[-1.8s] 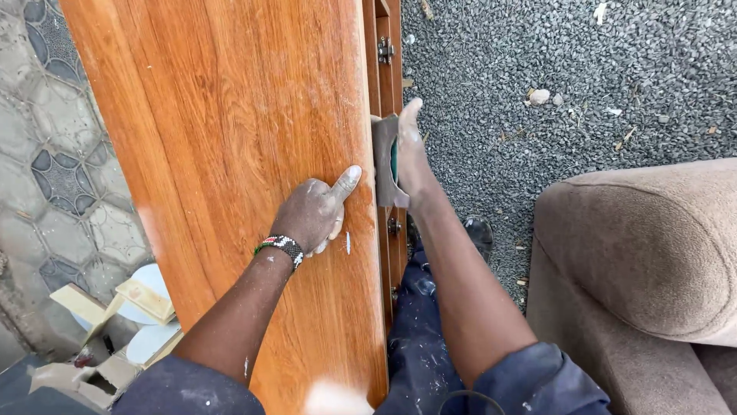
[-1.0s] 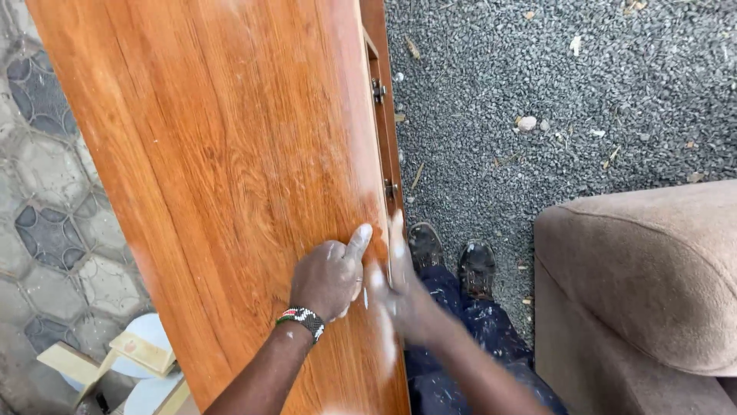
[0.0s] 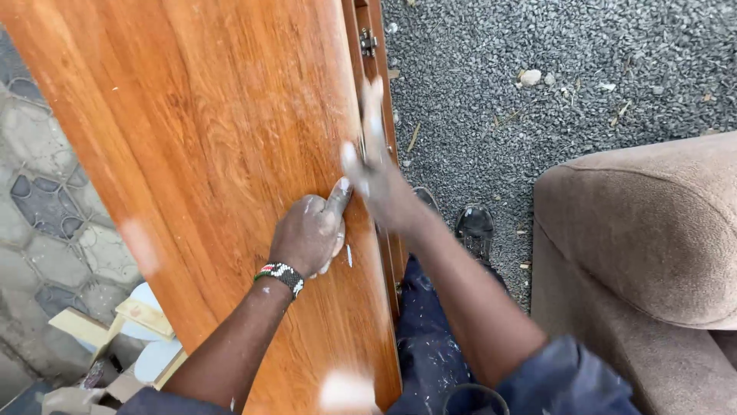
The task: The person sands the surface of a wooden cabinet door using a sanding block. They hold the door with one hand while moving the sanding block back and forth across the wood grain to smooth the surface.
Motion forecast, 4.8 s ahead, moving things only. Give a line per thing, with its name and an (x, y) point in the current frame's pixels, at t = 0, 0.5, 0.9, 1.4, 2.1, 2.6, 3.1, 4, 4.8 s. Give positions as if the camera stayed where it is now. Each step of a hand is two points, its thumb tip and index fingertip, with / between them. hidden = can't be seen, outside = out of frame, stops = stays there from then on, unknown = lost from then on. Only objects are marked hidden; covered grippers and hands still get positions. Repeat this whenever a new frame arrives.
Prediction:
folded grey and teal sandpaper: (363, 144) (365, 116) (390, 219) (385, 210) (378, 135) (373, 115) (369, 60) (369, 134) (359, 221)
left hand: (324, 227)/(342, 179) (330, 226)/(335, 199) (336, 218)/(323, 223) (338, 194)/(318, 256) (344, 182)/(330, 259) (342, 194)/(326, 245) (323, 230)/(338, 188) (332, 208)/(343, 169) (303, 276)/(300, 271)
right hand: (339, 163)/(345, 119) (378, 74)/(353, 72) (388, 182)/(391, 176) (363, 201)/(366, 194) (351, 123)/(357, 128) (351, 106)/(362, 106) (340, 50)/(353, 63) (351, 56)/(356, 61) (368, 212)/(379, 192)

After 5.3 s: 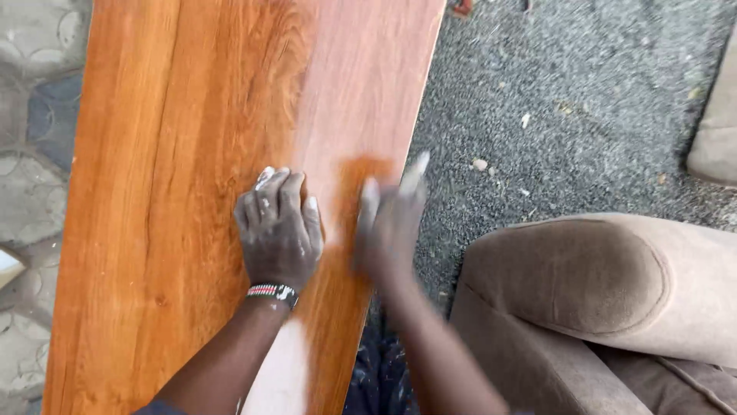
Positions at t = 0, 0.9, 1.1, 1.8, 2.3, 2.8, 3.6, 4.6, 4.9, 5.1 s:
folded grey and teal sandpaper: (386, 205) (340, 329) (377, 183) (391, 143) (391, 206) (392, 195) (370, 282) (366, 285) (382, 325) (382, 247)
left hand: (306, 198)/(297, 176) (308, 198)/(298, 177) (308, 199)/(298, 178) (309, 201)/(296, 179) (348, 217)/(340, 181) (345, 219)/(341, 184) (340, 221)/(337, 186) stops
right hand: (363, 193)/(407, 168) (321, 325)/(352, 274) (357, 184)/(404, 141) (377, 130)/(435, 105) (378, 209)/(404, 174) (375, 203)/(404, 163) (390, 244)/(347, 245) (363, 287)/(363, 264) (374, 327)/(369, 294) (378, 246)/(380, 225)

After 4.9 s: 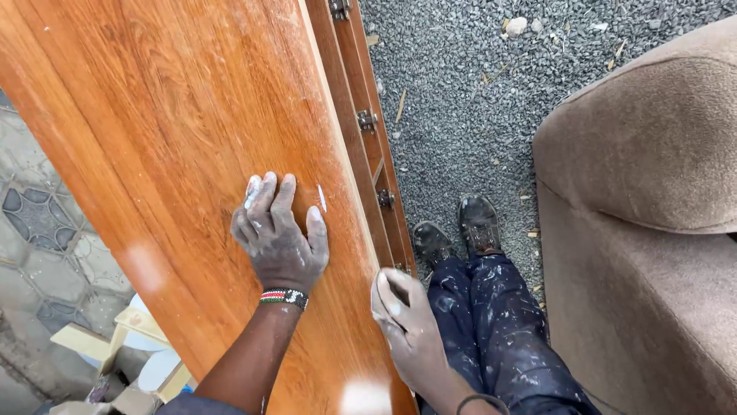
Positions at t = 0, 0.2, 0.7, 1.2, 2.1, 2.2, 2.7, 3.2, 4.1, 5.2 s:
folded grey and teal sandpaper: (394, 297) (371, 215) (386, 279) (387, 255) (400, 267) (397, 253) (390, 220) (392, 237) (380, 201) (378, 165)
right hand: (381, 305)/(376, 267) (357, 223)/(368, 189) (376, 278)/(376, 244) (382, 238)/(371, 219) (368, 254)/(372, 261) (371, 241)/(372, 247) (357, 210)/(357, 212) (367, 219)/(370, 215) (361, 200)/(362, 196) (350, 171)/(356, 172)

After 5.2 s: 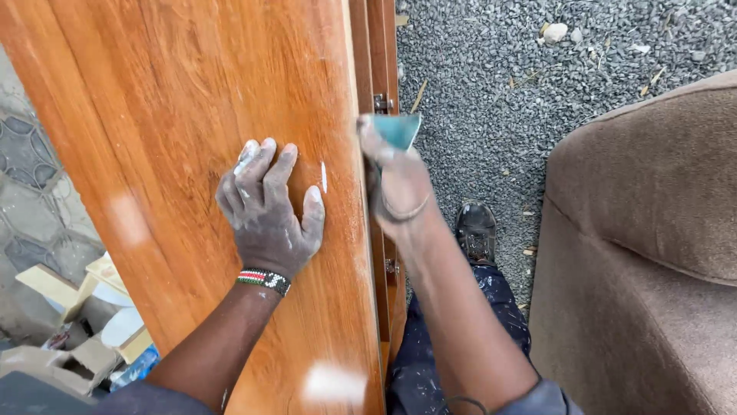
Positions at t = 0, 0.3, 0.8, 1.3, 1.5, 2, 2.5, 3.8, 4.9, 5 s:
folded grey and teal sandpaper: (389, 150) (393, 211) (389, 168) (394, 252) (388, 137) (386, 129) (383, 161) (396, 295) (381, 240) (392, 332)
right hand: (357, 151)/(363, 153) (366, 186)/(368, 187) (358, 161)/(367, 155) (368, 226)/(370, 217) (363, 133)/(364, 128) (358, 106)/(362, 110) (362, 133)/(362, 133) (373, 273)/(371, 262) (393, 196)/(351, 194) (398, 283)/(361, 275)

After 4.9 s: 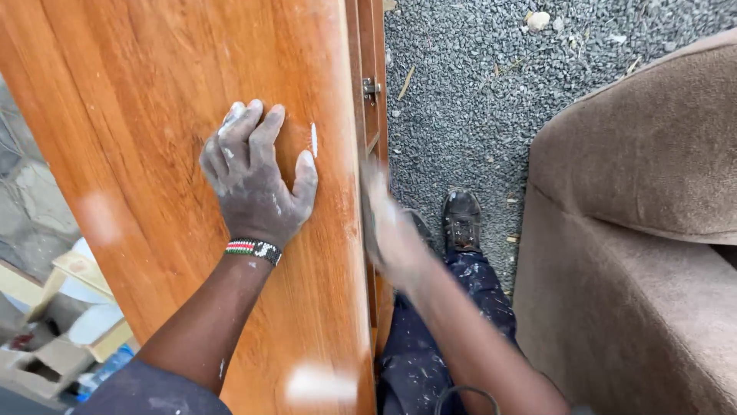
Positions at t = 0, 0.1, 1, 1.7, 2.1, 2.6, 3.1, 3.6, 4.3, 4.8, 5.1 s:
folded grey and teal sandpaper: (368, 217) (379, 312) (352, 214) (342, 315) (365, 62) (374, 97) (365, 175) (467, 243) (474, 254) (472, 261) (464, 257)
left hand: (305, 154)/(279, 114) (307, 154)/(279, 113) (265, 169)/(271, 150) (281, 212)/(273, 178) (277, 198)/(270, 175) (281, 192)/(268, 171) (285, 194)/(271, 173) (384, 247)/(347, 213) (386, 297)/(379, 259) (362, 147)/(358, 122) (366, 297)/(367, 283)
right hand: (381, 169)/(338, 174) (385, 260)/(347, 258) (350, 162)/(381, 125) (326, 271)/(364, 230) (326, 65)/(379, 9) (332, 108)/(368, 72) (344, 164)/(374, 116) (456, 207)/(463, 186) (469, 219)/(476, 195) (461, 227)/(463, 208) (456, 229)/(456, 220)

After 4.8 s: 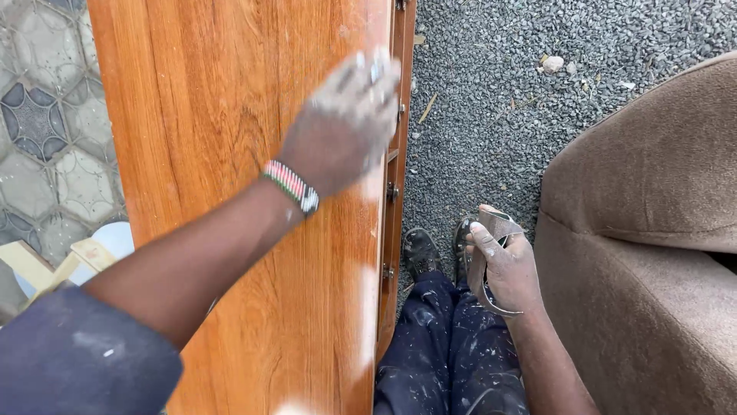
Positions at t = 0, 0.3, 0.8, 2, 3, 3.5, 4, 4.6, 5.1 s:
folded grey and teal sandpaper: (486, 261) (478, 254) (430, 267) outside (397, 100) (386, 82) (375, 60) (381, 66) (376, 88)
left hand: (391, 127)/(389, 105) (378, 279)/(380, 267) (338, 73)/(324, 22) (337, 78)/(308, 39) (342, 81)/(310, 37) (340, 80)/(310, 35) (338, 81)/(310, 38) (335, 81)/(310, 34) (319, 75)/(312, 40)
right hand: (476, 224)/(479, 209) (472, 223)/(472, 218) (435, 264)/(437, 251) outside (417, 59)/(429, 59) (408, 60)/(410, 61) (395, 32)/(385, 34) (382, 9)/(397, 14) (342, 51)/(384, 34)

